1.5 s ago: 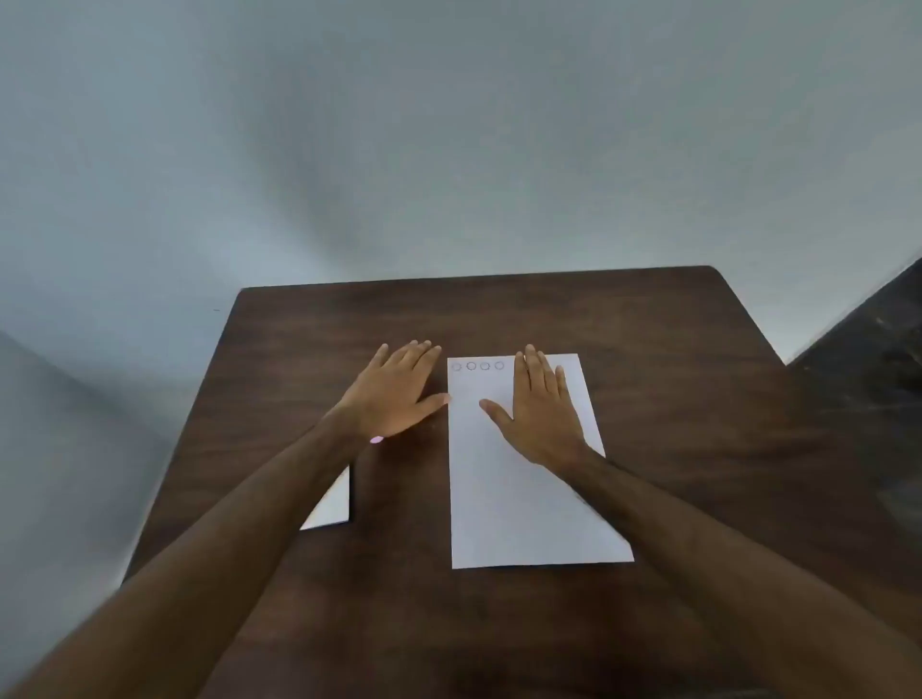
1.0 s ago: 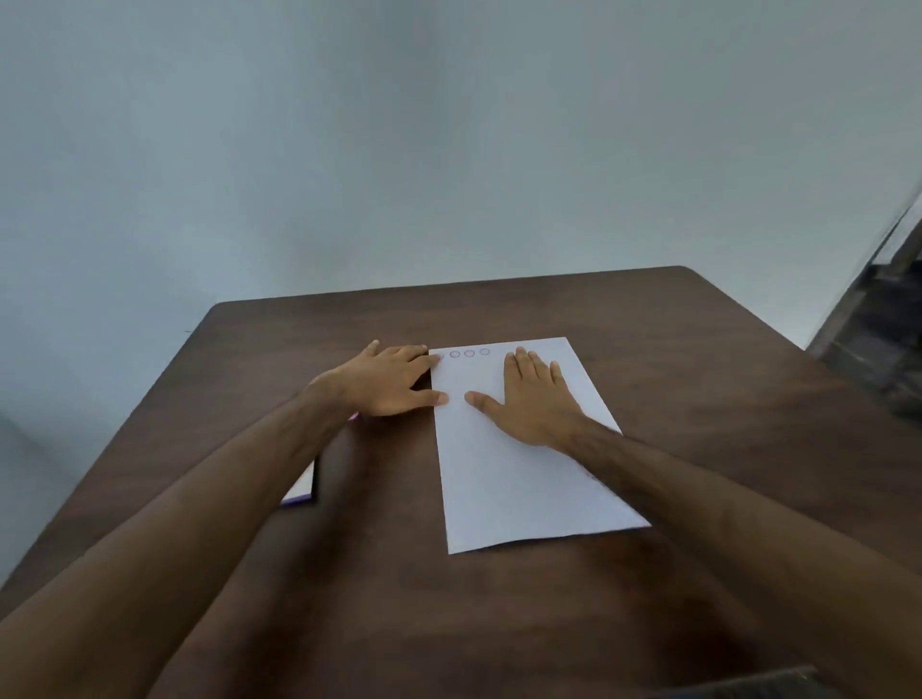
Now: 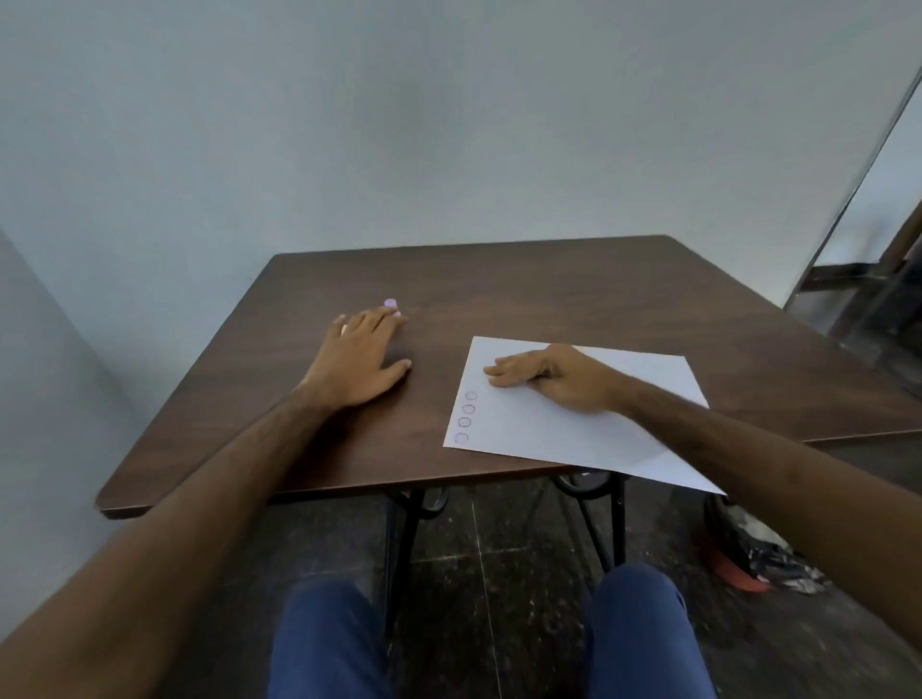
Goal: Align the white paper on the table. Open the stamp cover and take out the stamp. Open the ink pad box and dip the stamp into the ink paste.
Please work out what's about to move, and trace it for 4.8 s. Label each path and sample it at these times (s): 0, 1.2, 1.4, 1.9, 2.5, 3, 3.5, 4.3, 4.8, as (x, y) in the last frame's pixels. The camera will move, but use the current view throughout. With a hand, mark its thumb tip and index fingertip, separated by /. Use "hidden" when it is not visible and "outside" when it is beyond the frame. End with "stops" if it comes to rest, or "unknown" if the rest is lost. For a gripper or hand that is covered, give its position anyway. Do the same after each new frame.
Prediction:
white paper sheet: (576, 418) (544, 422) stops
small pink stamp: (390, 304) (397, 312) (420, 298) (434, 290) (459, 273) (457, 272) (446, 311) stops
round pink stamp cap: hidden (394, 323) (410, 298) (425, 293) (419, 299) (428, 330) stops
purple ink pad base: (354, 351) (354, 351) (354, 351) (354, 351) (354, 351) (354, 351) (354, 351) (394, 367) (386, 382)
white ink pad lid: (361, 346) (361, 346) (361, 346) (361, 346) (361, 346) (361, 346) (361, 346) (384, 348) (380, 357)
left hand: (407, 364)/(400, 321) (385, 367)/(372, 333) (384, 348)/(377, 324) (436, 302)/(430, 287) (427, 307)/(417, 299) (433, 325)/(424, 323) (397, 319)/(388, 307) (387, 379)/(384, 313) (372, 385)/(370, 323)
right hand: (535, 377)/(495, 379) (396, 314)/(404, 315) (424, 295)/(419, 297) (440, 294)/(433, 295) (463, 279)/(458, 274) (458, 287)/(450, 273) (445, 326)/(450, 318) (408, 341)/(399, 322) (402, 378)/(386, 354)

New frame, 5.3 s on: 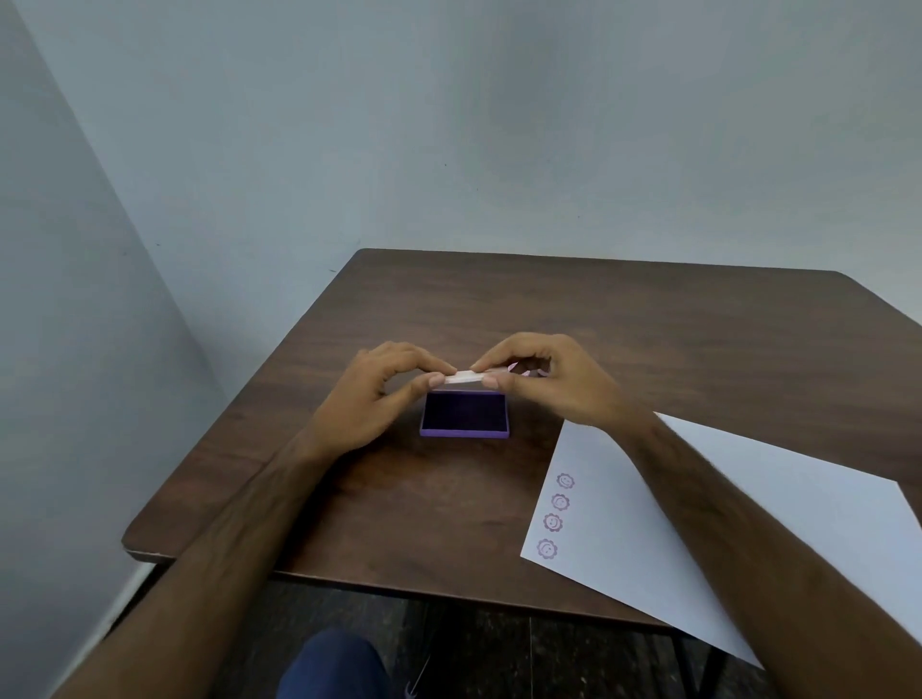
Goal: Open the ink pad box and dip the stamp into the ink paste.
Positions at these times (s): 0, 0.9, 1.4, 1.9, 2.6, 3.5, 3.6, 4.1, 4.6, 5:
small pink stamp: (549, 360) (549, 360) (548, 360) (508, 341) (480, 394) (469, 408) (467, 409) (462, 412) (463, 416) (524, 354)
purple ink pad base: (465, 414) (465, 414) (465, 414) (469, 413) (473, 424) (464, 433) (463, 433) (460, 434) (462, 433) (491, 428)
white ink pad lid: (464, 378) (404, 360) stops
left hand: (440, 373)/(451, 367) (385, 361)/(382, 337) (435, 341)/(439, 338) (477, 431)/(481, 369) (452, 369)/(479, 355) (455, 378)/(475, 379) (453, 380)/(473, 381) (444, 378)/(469, 380) (443, 378)/(466, 382) (445, 366)/(475, 367)
right hand: (488, 376)/(478, 364) (566, 328)/(559, 307) (539, 378)/(550, 361) (512, 363)/(514, 348) (479, 395)/(479, 387) (468, 417)/(474, 407) (470, 416)/(472, 406) (472, 412)/(475, 409) (466, 416)/(471, 408) (530, 350)/(521, 350)

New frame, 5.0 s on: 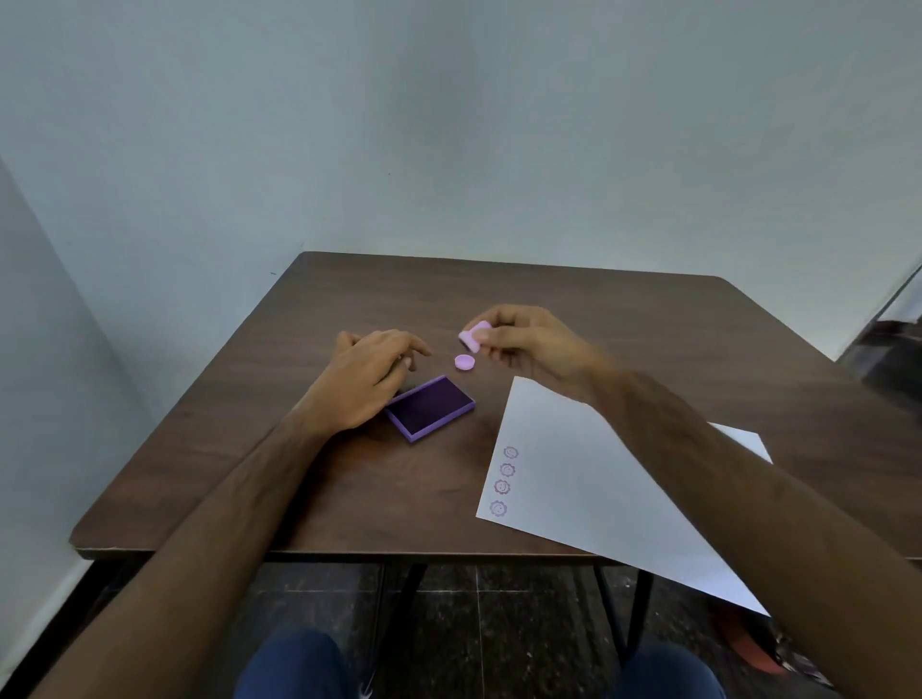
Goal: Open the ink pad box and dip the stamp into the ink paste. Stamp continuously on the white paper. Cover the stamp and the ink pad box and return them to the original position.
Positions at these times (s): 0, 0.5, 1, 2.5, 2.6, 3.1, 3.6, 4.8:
small pink stamp: (474, 336) (518, 408) (519, 425) (515, 426) (515, 426) (515, 426) (520, 378) (505, 313)
left hand: (399, 357)/(426, 358) (495, 431)/(489, 416) (503, 447)/(498, 419) (483, 421)/(491, 414) (482, 422)/(489, 417) (471, 412)/(481, 415) (468, 404)/(481, 396) (473, 355)/(464, 348)
right hand: (476, 338)/(468, 340) (515, 412)/(517, 411) (513, 424)/(514, 421) (511, 436)/(516, 424) (511, 436)/(516, 424) (512, 434)/(517, 423) (522, 388)/(521, 381) (508, 316)/(502, 315)

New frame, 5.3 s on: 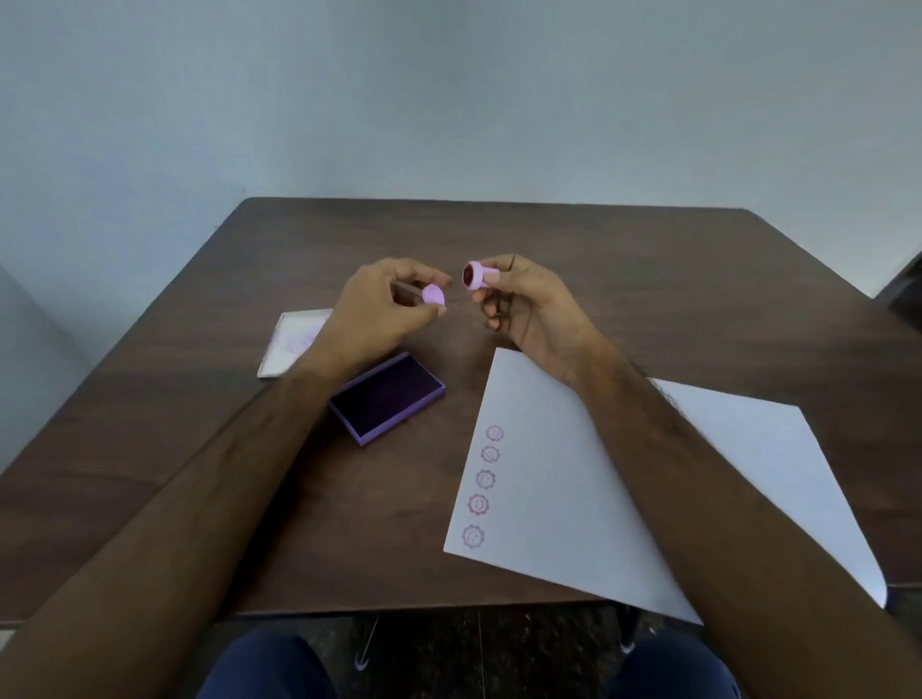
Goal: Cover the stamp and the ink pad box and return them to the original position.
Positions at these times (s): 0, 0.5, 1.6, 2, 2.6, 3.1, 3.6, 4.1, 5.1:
small pink stamp: (480, 275) (470, 283) (458, 280) (468, 308) stops
round pink stamp cap: (432, 295) (442, 283) (439, 286) (460, 319) (464, 327) (464, 327) (464, 327) (464, 327) hidden
white ink pad lid: (294, 342) (294, 342) (294, 342) (294, 342) (294, 342) (330, 331) (347, 313) (369, 307) (388, 395)
left hand: (442, 302)/(448, 283) (459, 301)/(444, 246) (464, 306)/(445, 267) (429, 284)/(424, 252) (297, 295)/(283, 282) (339, 352)/(294, 284) (352, 348)/(324, 234) (349, 326)/(353, 250) (335, 425)/(371, 401)
right hand: (484, 280)/(473, 273) (472, 285)/(463, 278) (453, 289)/(453, 280) (461, 308)/(465, 300) (461, 281)/(457, 261) (428, 325)/(416, 322) (418, 297)/(404, 275) (411, 276)/(393, 285) (439, 390)/(412, 369)

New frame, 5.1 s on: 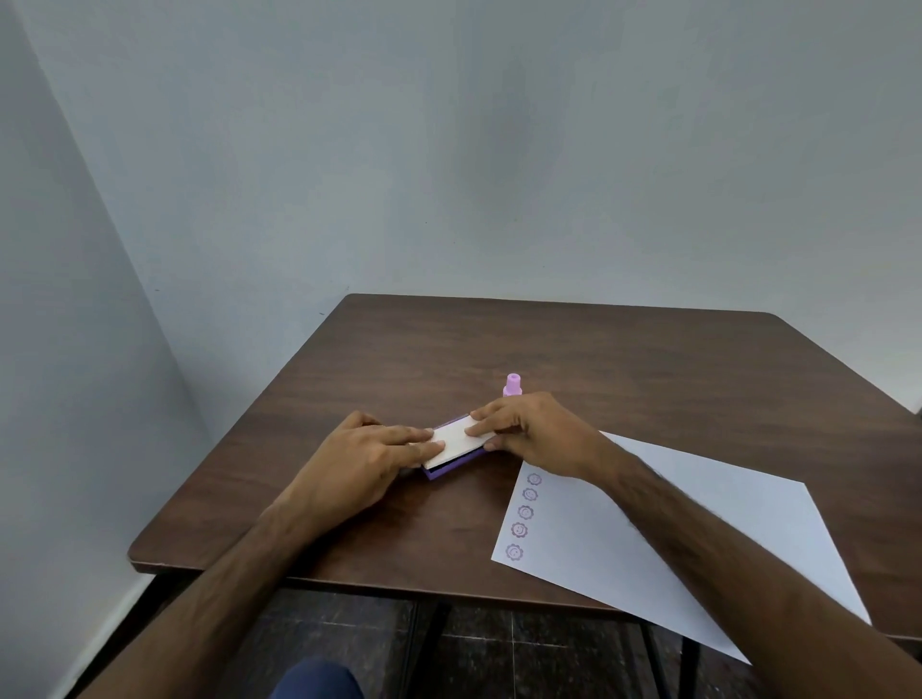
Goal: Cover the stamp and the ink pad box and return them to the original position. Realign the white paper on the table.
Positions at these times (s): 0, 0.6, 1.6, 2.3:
purple ink pad base: (455, 464) (461, 461) (423, 436) (412, 441)
white ink pad lid: (454, 441) (455, 444) (423, 420) (418, 423)
left hand: (414, 461)/(440, 447) (447, 477)/(445, 455) (387, 449)/(401, 430) (534, 449)/(539, 440)
right hand: (491, 443)/(471, 425) (494, 441)/(470, 426) (446, 433)/(436, 397) (620, 462)/(604, 429)

